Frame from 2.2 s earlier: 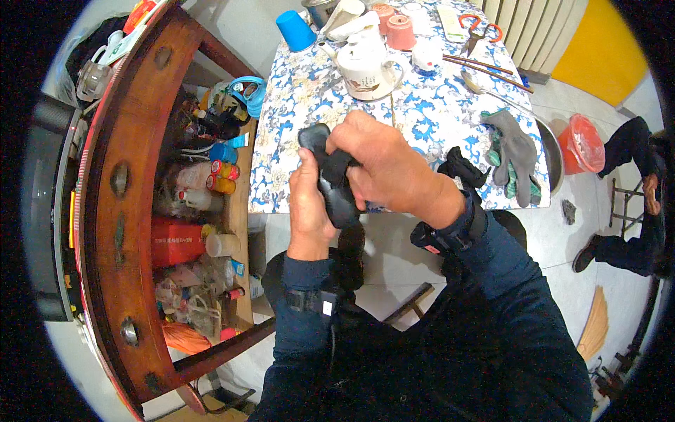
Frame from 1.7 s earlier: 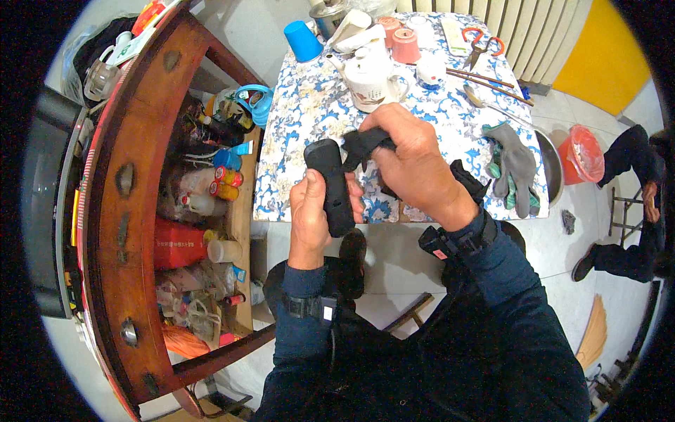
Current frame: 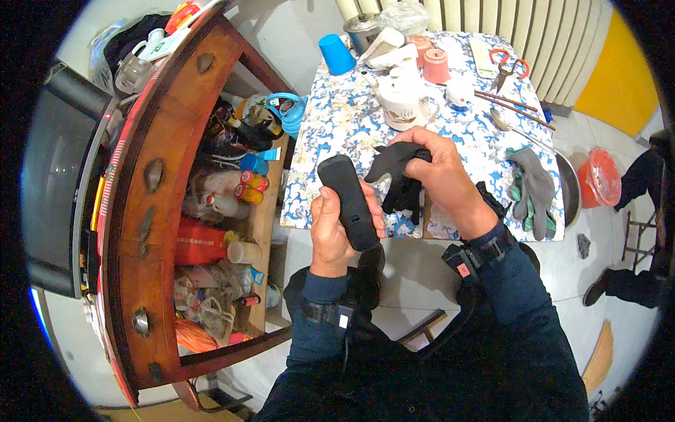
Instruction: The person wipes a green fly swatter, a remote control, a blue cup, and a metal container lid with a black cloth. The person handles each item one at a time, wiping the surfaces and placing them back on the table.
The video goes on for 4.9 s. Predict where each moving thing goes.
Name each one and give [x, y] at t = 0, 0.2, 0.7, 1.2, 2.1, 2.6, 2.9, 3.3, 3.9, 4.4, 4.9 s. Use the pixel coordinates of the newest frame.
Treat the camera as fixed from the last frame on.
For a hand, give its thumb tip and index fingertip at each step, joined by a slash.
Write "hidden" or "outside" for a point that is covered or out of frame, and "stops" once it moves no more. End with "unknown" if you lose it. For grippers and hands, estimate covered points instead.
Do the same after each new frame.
black remote control: [349, 203] [343, 201] [367, 206] [321, 194] [317, 193] [325, 199] [306, 193] [302, 185] [331, 168] [335, 146] [336, 149]
black wiping cloth: [399, 167] [390, 176] [391, 155] [360, 250] [371, 215] [364, 193] [400, 186] [390, 208] [382, 209] [382, 210] [386, 212]
left hand: [313, 185]/[366, 188] [305, 181]/[359, 185] [335, 174]/[371, 183] [292, 169]/[320, 177] [278, 175]/[311, 169] [286, 181]/[315, 179] [268, 177]/[308, 174] [279, 166]/[307, 170] [353, 163]/[322, 167] [350, 147]/[326, 145] [347, 152]/[323, 148]
right hand: [403, 166]/[391, 150] [395, 153]/[388, 159] [381, 167]/[383, 144] [365, 248]/[364, 239] [372, 225]/[373, 209] [369, 206]/[369, 192] [396, 183]/[402, 171] [390, 206]/[391, 193] [388, 211]/[388, 198] stops

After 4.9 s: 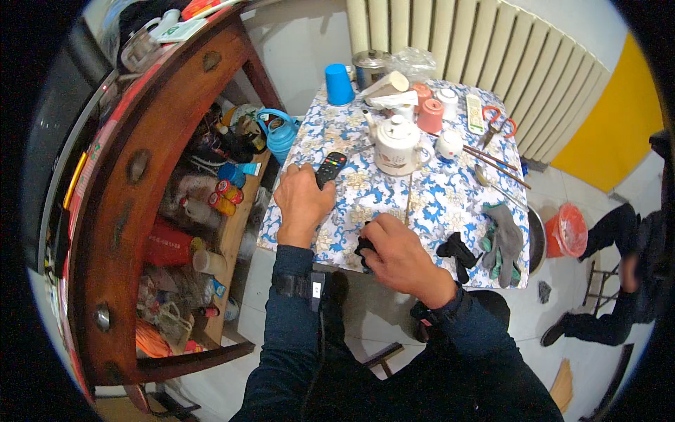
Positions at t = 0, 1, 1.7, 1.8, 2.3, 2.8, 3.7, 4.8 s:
blue cup: [339, 84] [339, 84] [339, 84] [339, 84] [339, 84] [335, 87] [293, 90] [268, 217]
left hand: [332, 184]/[309, 175] [331, 200]/[311, 192] [326, 194]/[305, 184] [324, 189]/[304, 180] [326, 121]/[303, 110] [343, 80]/[316, 68] [283, 74]/[282, 81] [213, 212]/[251, 190]
right hand: [366, 253]/[370, 239] [369, 254]/[368, 237] [366, 252]/[369, 239] [365, 252]/[368, 239] [364, 254]/[365, 241] [362, 266]/[359, 246] [362, 256]/[361, 242] [373, 257]/[369, 238]

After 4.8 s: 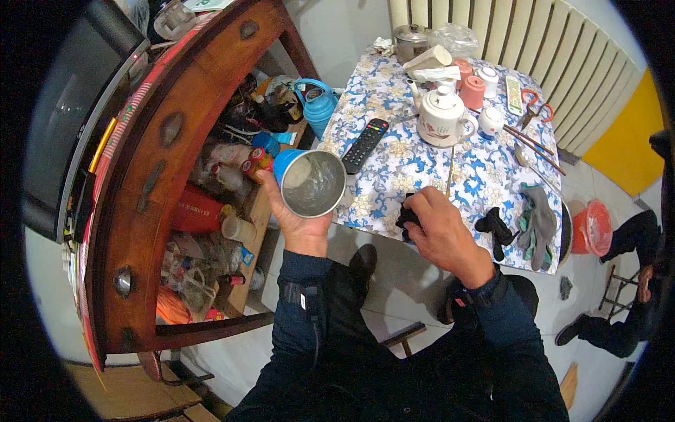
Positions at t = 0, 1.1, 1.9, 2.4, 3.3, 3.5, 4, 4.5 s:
black wiping cloth: [408, 216] [398, 187] [388, 185] [395, 177] [405, 186] [411, 185] [414, 180] [391, 205]
blue cup: [308, 180] [384, 227] [378, 221] [383, 221] [371, 203] [382, 204] [383, 205] [369, 199]
left hand: [250, 174]/[291, 153] [355, 174]/[384, 182] [345, 166]/[381, 173] [344, 170]/[383, 173] [326, 164]/[366, 162] [343, 161]/[377, 165] [360, 165]/[382, 175] [352, 166]/[367, 177]
right hand: [412, 227]/[410, 207] [395, 204]/[394, 188] [391, 200]/[391, 187] [395, 188]/[397, 176] [399, 187]/[404, 179] [404, 186]/[410, 180] [405, 183]/[412, 178] [394, 222]/[399, 212]

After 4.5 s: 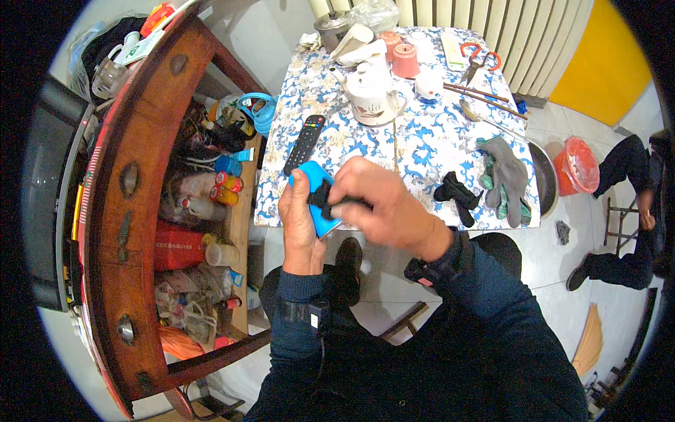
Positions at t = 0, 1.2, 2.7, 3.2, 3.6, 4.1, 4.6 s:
black wiping cloth: [331, 199] [360, 172] [338, 182] [334, 184] [361, 167] [360, 170] [365, 194]
blue cup: [317, 197] [329, 197] [329, 203] [336, 212] [330, 198] [337, 196] [319, 194]
left hand: [290, 170]/[311, 176] [278, 173]/[324, 161] [295, 169]/[327, 165] [299, 171]/[333, 168] [281, 174]/[331, 165] [297, 166]/[329, 167] [291, 162]/[311, 167]
right hand: [339, 215]/[339, 204] [348, 172]/[348, 165] [342, 193]/[342, 182] [341, 194]/[339, 183] [348, 166]/[348, 159] [346, 173]/[349, 166] [353, 208]/[354, 195]

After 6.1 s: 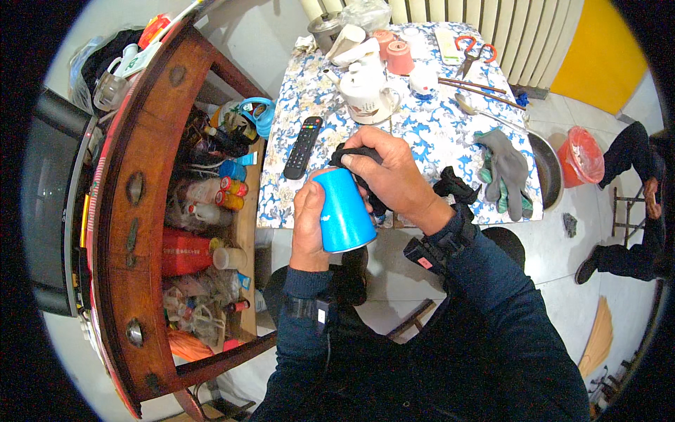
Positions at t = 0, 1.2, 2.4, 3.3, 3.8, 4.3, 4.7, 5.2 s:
black wiping cloth: [356, 161] [359, 177] [330, 189] [343, 209] [353, 187] [347, 191] [348, 177] [341, 197]
blue cup: [344, 210] [338, 193] [323, 199] [305, 196] [317, 192] [325, 196] [333, 199] [312, 193]
left hand: [306, 180]/[339, 174] [298, 166]/[328, 168] [299, 176]/[319, 174] [268, 175]/[306, 167] [274, 174]/[306, 167] [296, 172]/[324, 168] [308, 175]/[328, 170] [287, 171]/[311, 166]
right hand: [346, 170]/[347, 165] [353, 181]/[353, 172] [336, 209]/[339, 199] [339, 222]/[338, 208] [345, 188]/[348, 184] [342, 198]/[344, 189] [341, 185]/[343, 176] [337, 204]/[338, 193]

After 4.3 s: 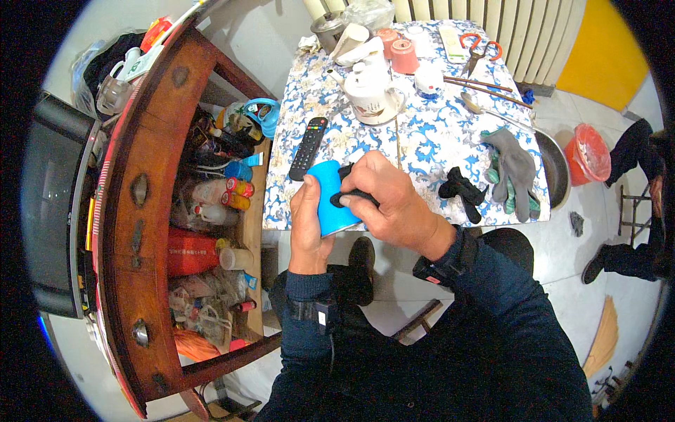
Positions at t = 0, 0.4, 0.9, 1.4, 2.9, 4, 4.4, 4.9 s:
black wiping cloth: [352, 193] [354, 179] [347, 199] [360, 178] [357, 182] [364, 164] [358, 164] [358, 194]
blue cup: [331, 197] [339, 200] [318, 195] [328, 201] [332, 193] [340, 189] [344, 194] [298, 192]
left hand: [301, 174]/[330, 169] [313, 177]/[334, 172] [292, 173]/[316, 167] [287, 176]/[320, 171] [296, 172]/[322, 164] [297, 172]/[325, 161] [311, 171]/[337, 165] [258, 177]/[304, 163]
right hand: [348, 200]/[350, 191] [347, 187]/[349, 177] [343, 206]/[344, 194] [350, 182]/[354, 174] [347, 191]/[351, 180] [349, 165]/[352, 159] [347, 169]/[351, 161] [352, 198]/[358, 189]

